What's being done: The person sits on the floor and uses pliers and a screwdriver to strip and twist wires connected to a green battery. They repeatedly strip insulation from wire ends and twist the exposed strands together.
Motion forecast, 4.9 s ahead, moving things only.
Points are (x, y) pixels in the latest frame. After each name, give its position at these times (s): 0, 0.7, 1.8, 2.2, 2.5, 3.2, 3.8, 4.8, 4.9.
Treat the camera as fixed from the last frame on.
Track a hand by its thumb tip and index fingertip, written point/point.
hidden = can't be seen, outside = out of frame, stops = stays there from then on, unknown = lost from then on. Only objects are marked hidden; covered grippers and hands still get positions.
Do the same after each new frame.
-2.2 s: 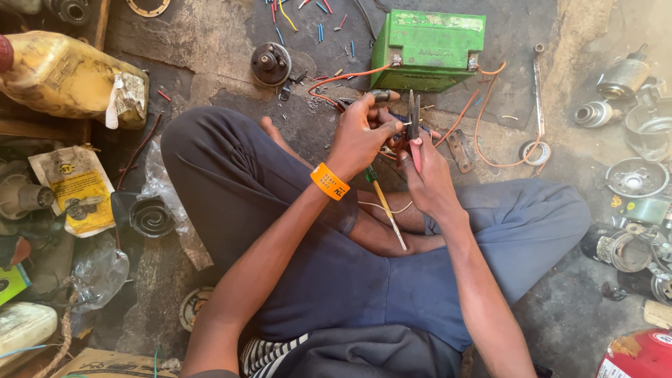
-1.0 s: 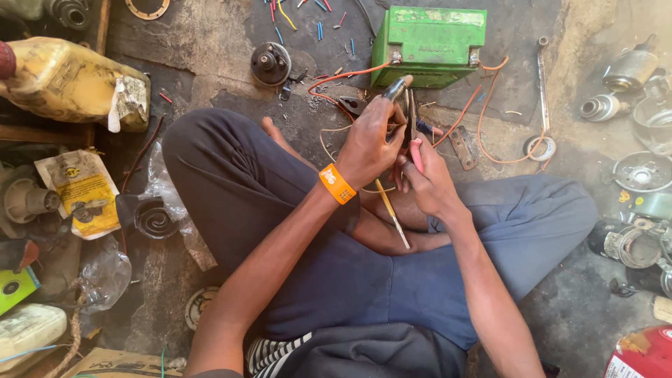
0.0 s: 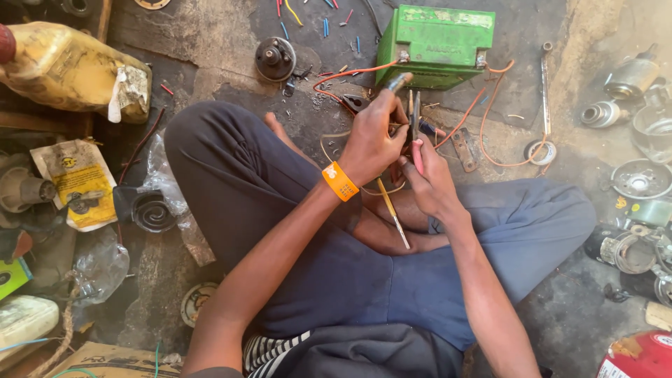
red-handled scissors: (415, 130) (444, 119) (414, 119) (406, 124) (423, 126) (417, 128) (416, 129) (422, 132) (426, 129)
cream-colored wire: (328, 153) (401, 185) (389, 92) (381, 90) (407, 106) (400, 116) (396, 126) (394, 139) (395, 133)
left hand: (403, 125)/(403, 84) (422, 129)/(431, 157) (394, 77)/(400, 83) (392, 76)/(395, 79) (419, 118)/(406, 123) (411, 128)/(397, 121) (410, 131)/(398, 123) (413, 133)/(395, 132) (414, 129)/(400, 129)
right hand: (404, 160)/(406, 143) (430, 138)/(429, 124) (411, 146)/(420, 106) (402, 151)/(409, 111) (418, 151)/(419, 128) (419, 147)/(417, 129) (415, 147)/(417, 134) (416, 146)/(415, 140) (419, 143)/(415, 141)

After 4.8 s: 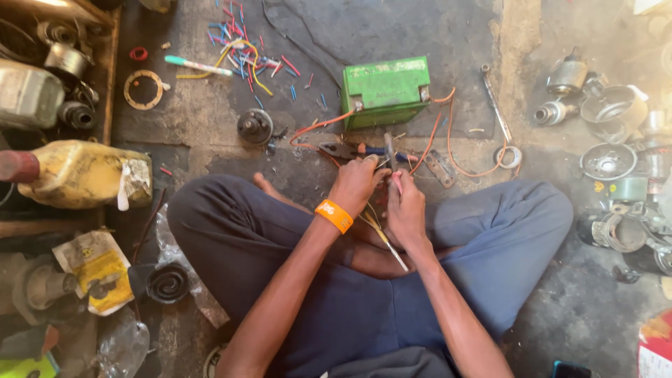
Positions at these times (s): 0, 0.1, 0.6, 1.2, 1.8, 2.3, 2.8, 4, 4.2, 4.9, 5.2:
red-handled scissors: (394, 168) (397, 165) (457, 154) (387, 177) (404, 165) (403, 162) (389, 170) (385, 170) (388, 173) stops
cream-colored wire: (373, 178) (371, 173) (368, 177) (363, 180) (365, 176) (353, 198) (360, 234) (304, 194) (304, 194) (339, 250) (306, 207)
left hand: (388, 170)/(373, 172) (386, 167)/(375, 169) (365, 158)/(365, 167) (356, 156)/(354, 160) (363, 143)/(371, 130) (350, 144)/(337, 114) (369, 161)/(361, 127) (376, 167)/(369, 151) (378, 168)/(376, 152) (376, 166)/(361, 132) (380, 166)/(379, 143)
right hand: (391, 181)/(390, 176) (394, 178)/(390, 177) (465, 152)/(449, 161) (391, 188)/(390, 169) (405, 176)/(401, 177) (402, 173)/(405, 162) (386, 184)/(384, 162) (389, 192)/(384, 174) (386, 187)/(385, 178) (386, 188)/(383, 175) (386, 183)/(385, 185)

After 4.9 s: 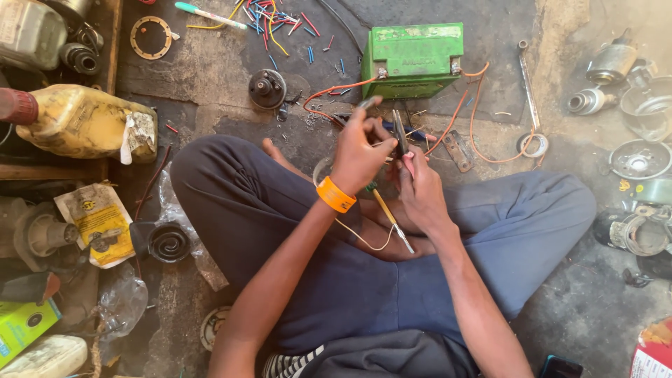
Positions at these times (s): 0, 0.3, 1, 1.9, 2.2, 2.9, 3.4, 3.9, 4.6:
red-handled scissors: (404, 147) (409, 150) (417, 136) (417, 142) (408, 149) (410, 148) (403, 155) (511, 143) (409, 159)
cream-colored wire: (346, 226) (317, 178) (335, 264) (397, 240) (392, 241) (386, 238) (379, 243) (369, 221) (386, 242)
left hand: (395, 140)/(383, 101) (400, 141)/(403, 115) (407, 136)/(424, 161) (413, 147)/(397, 150) (403, 154)/(387, 156) (400, 150)/(391, 155) (401, 164)/(383, 166) (385, 152)/(374, 152) (391, 151)/(382, 157)
right hand: (403, 165)/(401, 151) (404, 160)/(402, 162) (416, 163)/(409, 148) (422, 164)/(422, 143) (416, 163)/(416, 145) (412, 163)/(419, 144) (407, 165)/(410, 156) (507, 138)/(495, 153) (409, 172)/(410, 154)

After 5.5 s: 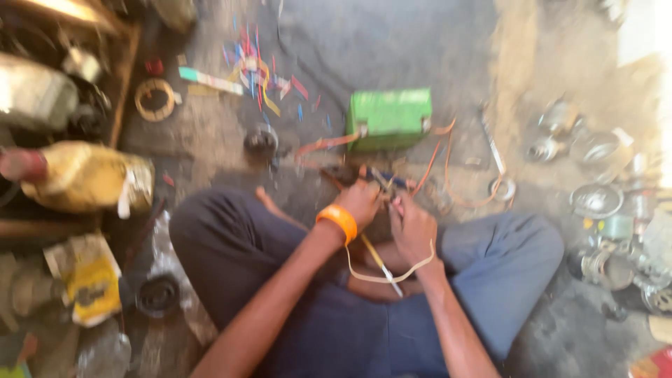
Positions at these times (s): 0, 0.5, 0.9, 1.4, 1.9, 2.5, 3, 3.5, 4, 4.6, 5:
red-handled scissors: (391, 192) (525, 194) (404, 193) (391, 197) (395, 201) (395, 198) (402, 202) (382, 196) (382, 191) (389, 193) (393, 197)
cream-colored wire: (370, 278) (374, 264) (375, 265) (377, 266) (375, 267) (373, 267) (374, 270) (374, 275) (366, 274) (380, 269) (377, 270)
left hand: (384, 196)/(376, 195) (375, 194)/(363, 188) (375, 196)/(361, 197) (376, 189)/(366, 195) (376, 194)/(362, 201) (377, 192)/(368, 200) (359, 187)/(362, 197) (368, 190)/(374, 204) (371, 184)/(363, 186) (376, 194)/(379, 201) (377, 194)/(381, 202)
right hand: (391, 204)/(396, 198) (494, 187)/(489, 194) (402, 200)/(402, 187) (391, 209)/(394, 192) (396, 209)/(393, 190) (397, 210)/(397, 192) (400, 204)/(401, 196) (385, 210)/(380, 186) (387, 211)/(386, 191) (390, 210)/(386, 187) (390, 207)/(391, 186)

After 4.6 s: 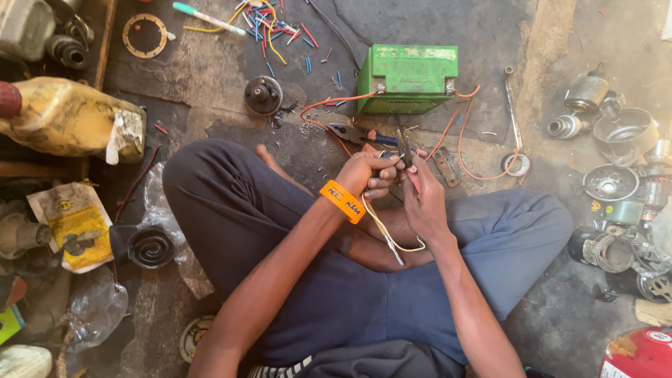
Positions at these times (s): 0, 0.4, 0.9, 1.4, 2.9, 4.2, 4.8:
cream-colored wire: (391, 239) (388, 241) (393, 246) (396, 240) (389, 245) (393, 245) (406, 248)
left hand: (394, 159)/(397, 167) (396, 160)/(399, 169) (409, 162)/(404, 174) (415, 156)/(402, 170) (401, 156)/(404, 173) (401, 157)/(407, 175) (410, 159)/(416, 179)
right hand: (407, 178)/(406, 152) (407, 175)/(412, 152) (413, 171)/(415, 151) (409, 175)/(417, 152) (411, 175)/(410, 157) (409, 167)/(408, 161) (415, 164)/(420, 157)

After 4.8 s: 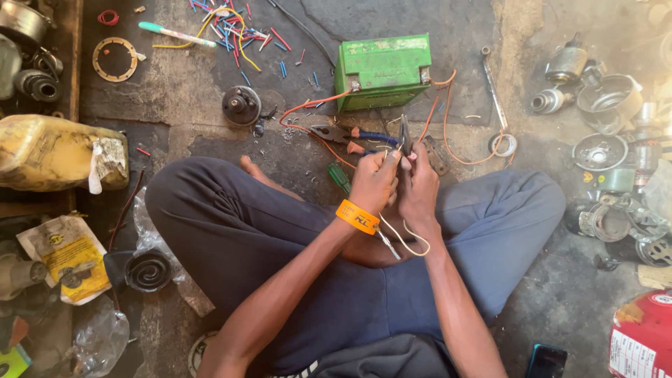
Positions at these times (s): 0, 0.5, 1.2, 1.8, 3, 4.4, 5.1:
red-handled scissors: (406, 147) (404, 146) (398, 152) (429, 143) (388, 152) (380, 160) (379, 159)
cream-colored wire: (402, 243) (414, 249) (421, 264) (403, 289) (388, 234) stops
left hand: (396, 152)/(404, 173) (398, 159)/(402, 170) (393, 179)/(402, 196) (378, 160)/(387, 179) (360, 142)/(373, 143) (365, 153)/(369, 164) (370, 158)/(376, 162)
right hand: (403, 157)/(407, 149) (400, 156)/(394, 143) (392, 165)/(392, 151) (424, 145)/(417, 139) (389, 171)/(388, 146) (386, 180)/(381, 151) (380, 181)/(375, 155)

